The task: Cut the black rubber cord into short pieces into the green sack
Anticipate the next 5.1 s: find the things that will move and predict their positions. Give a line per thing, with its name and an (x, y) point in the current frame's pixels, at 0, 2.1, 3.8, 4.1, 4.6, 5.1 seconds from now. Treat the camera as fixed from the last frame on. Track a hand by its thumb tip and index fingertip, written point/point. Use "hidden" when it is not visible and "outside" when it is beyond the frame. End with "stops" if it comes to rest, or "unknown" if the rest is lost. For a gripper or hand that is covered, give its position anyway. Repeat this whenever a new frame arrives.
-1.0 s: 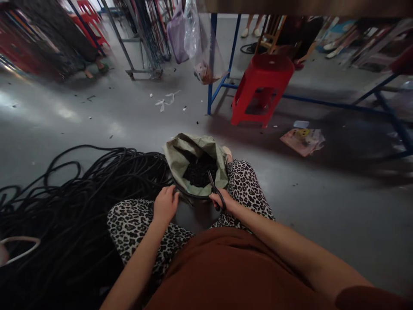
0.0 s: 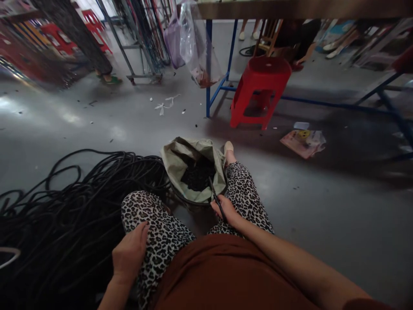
black-handled scissors: (216, 198) (220, 190) (276, 216) (266, 221) (241, 233) (199, 253)
long black rubber cord: (181, 203) (205, 192) (189, 180) (186, 176) (187, 176) (190, 178)
left hand: (147, 232)/(145, 223) (202, 194)/(205, 190) (187, 181)/(190, 183) (184, 179)/(185, 179) (185, 178)/(186, 177) (188, 179)/(190, 181)
right hand: (211, 203)/(214, 204) (213, 192)/(214, 194) (261, 210)/(266, 221) unknown

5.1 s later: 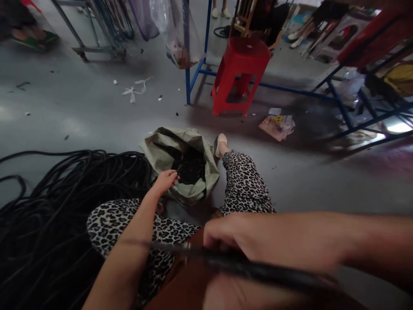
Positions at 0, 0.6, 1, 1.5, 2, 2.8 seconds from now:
black-handled scissors: (226, 263) (209, 191) (205, 189) (205, 189) (204, 189) (201, 188)
long black rubber cord: (179, 173) (191, 177) stops
left hand: (177, 174)/(179, 176) (189, 177)/(189, 178) (192, 182)/(194, 179) stops
right hand: (226, 285)/(214, 265) (200, 190)/(204, 196) (197, 190)/(201, 197) (196, 190)/(202, 195) (195, 190)/(201, 195) (192, 187)/(201, 196)

